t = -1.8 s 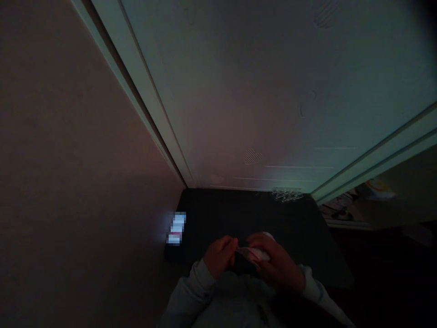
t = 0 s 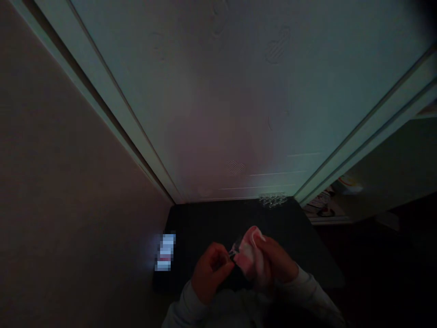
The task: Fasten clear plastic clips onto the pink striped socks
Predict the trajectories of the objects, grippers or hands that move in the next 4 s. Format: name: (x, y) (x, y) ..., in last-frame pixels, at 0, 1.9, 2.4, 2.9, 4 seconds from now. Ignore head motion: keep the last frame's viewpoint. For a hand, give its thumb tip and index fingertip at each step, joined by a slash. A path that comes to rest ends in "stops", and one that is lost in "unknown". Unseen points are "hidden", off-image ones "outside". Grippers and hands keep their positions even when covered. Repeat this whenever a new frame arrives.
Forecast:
pink striped sock: (252, 254) (267, 185) (290, 143) (270, 186) (302, 211)
clear plastic clip: (233, 252) (236, 190) (240, 184) (245, 177) (260, 207)
left hand: (234, 263)/(229, 259) (244, 212)/(238, 186) unknown
right hand: (251, 237)/(248, 246) (244, 191)/(250, 187) (260, 154)/(259, 159) (251, 182)/(252, 176) (273, 216)/(267, 215)

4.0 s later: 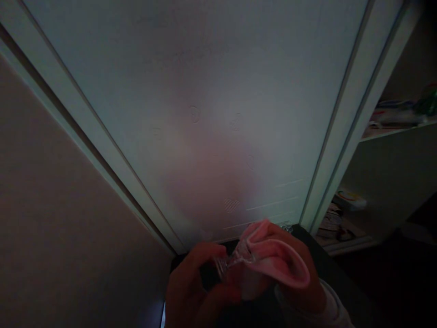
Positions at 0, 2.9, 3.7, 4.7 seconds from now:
pink striped sock: (266, 259) hidden (242, 221) (257, 229)
clear plastic clip: (232, 261) (230, 226) hidden hidden
left hand: (237, 288)/(226, 256) (224, 235)/(229, 237) (233, 236)/(240, 226) (269, 262)/(265, 259)

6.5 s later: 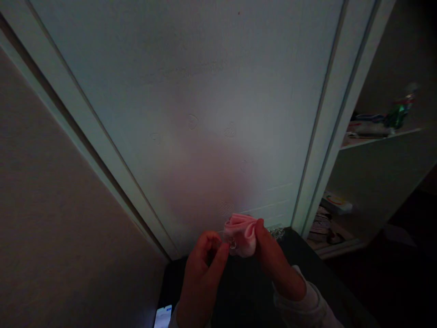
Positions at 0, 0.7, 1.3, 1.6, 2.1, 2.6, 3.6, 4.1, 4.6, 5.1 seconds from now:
pink striped sock: (241, 233) (233, 261) (232, 258) (234, 237) (242, 216) (247, 217) (239, 220) (228, 228) (229, 234) (232, 232)
clear plastic clip: (229, 241) (235, 239) (230, 237) (228, 237) (231, 230) (234, 228) (220, 225) (212, 229) (211, 227) (209, 227)
left hand: (226, 243)/(223, 249) (223, 253)/(219, 236) (223, 247)/(230, 236) (230, 240)/(230, 231) (237, 235)/(229, 228) (236, 230)/(232, 234) (212, 222)/(215, 219) (202, 220)/(205, 219) (198, 218)/(199, 217) (196, 220)/(197, 218)
right hand: (255, 218)/(232, 223) (241, 217)/(230, 233) (231, 219)/(222, 228) (236, 208)/(228, 217) (245, 203)/(237, 208) (246, 214)/(242, 210) (245, 212)/(233, 212) (232, 214)/(232, 212) (229, 218)/(223, 221) (224, 217)/(224, 222)

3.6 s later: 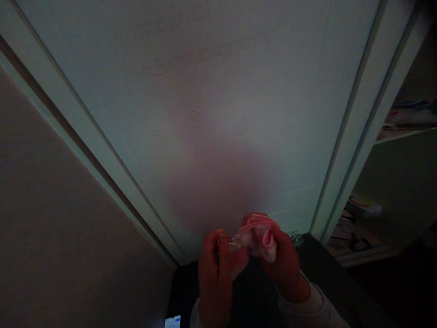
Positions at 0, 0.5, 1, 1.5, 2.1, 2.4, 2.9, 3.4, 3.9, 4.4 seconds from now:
pink striped sock: (255, 238) (242, 247) (243, 251) (245, 246) (241, 250) (243, 259) (240, 272) (243, 276) (249, 276) (238, 266)
clear plastic clip: (232, 243) (223, 247) (221, 245) (219, 245) (221, 242) (222, 247) (226, 251) (228, 255) (228, 257) (227, 252)
left hand: (223, 239)/(226, 234) (210, 237)/(213, 234) (206, 235)/(207, 231) (203, 236)/(205, 231) (214, 237)/(214, 234) (216, 240)/(214, 237) (220, 247)/(219, 239) (217, 250)/(220, 243) (215, 251)/(218, 241) (212, 251)/(211, 237)
right hand: (263, 229)/(248, 228) (246, 230)/(246, 226) (242, 232)/(235, 235) (236, 228)/(236, 234) (245, 234)/(242, 231) (234, 247)/(229, 236) (241, 253)/(234, 258) (237, 256)/(240, 259) (236, 259)/(246, 260) (235, 252)/(231, 253)

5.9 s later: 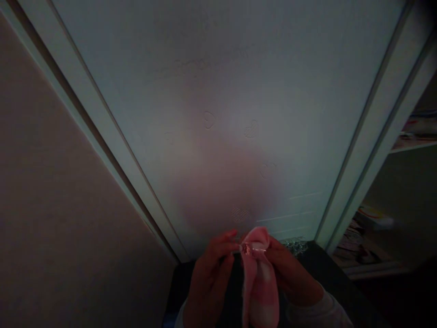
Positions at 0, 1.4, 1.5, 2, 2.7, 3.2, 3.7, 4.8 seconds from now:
pink striped sock: (259, 276) (246, 257) (246, 250) (244, 271) (262, 280) (261, 279) (254, 261) (242, 262)
clear plastic clip: (247, 249) (233, 248) (234, 248) (230, 251) (239, 251) (239, 250) (233, 253) (224, 256)
left hand: (228, 256)/(237, 249) (224, 247)/(226, 240) (224, 247)/(225, 237) (223, 249)/(226, 238) (227, 261)/(230, 242) (225, 252)/(225, 237) (225, 250)/(226, 247) (214, 256)/(217, 250)
right hand: (250, 252)/(247, 248) (240, 253)/(246, 237) (243, 249)/(251, 242) (243, 256)/(236, 251) (244, 255)/(245, 250) (244, 252)/(244, 248) (252, 240)/(255, 240) (240, 268)/(233, 264)

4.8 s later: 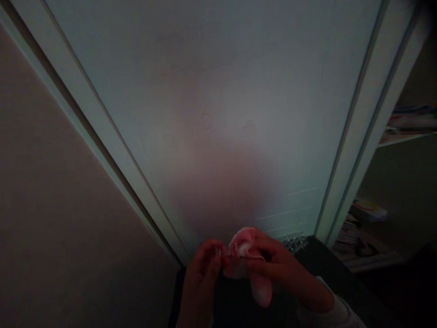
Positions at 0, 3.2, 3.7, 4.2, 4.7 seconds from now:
pink striped sock: (247, 257) hidden hidden outside (257, 309)
clear plastic clip: (229, 252) hidden hidden hidden (247, 309)
left hand: (219, 253)/(221, 247) outside outside outside (244, 315)/(243, 312)

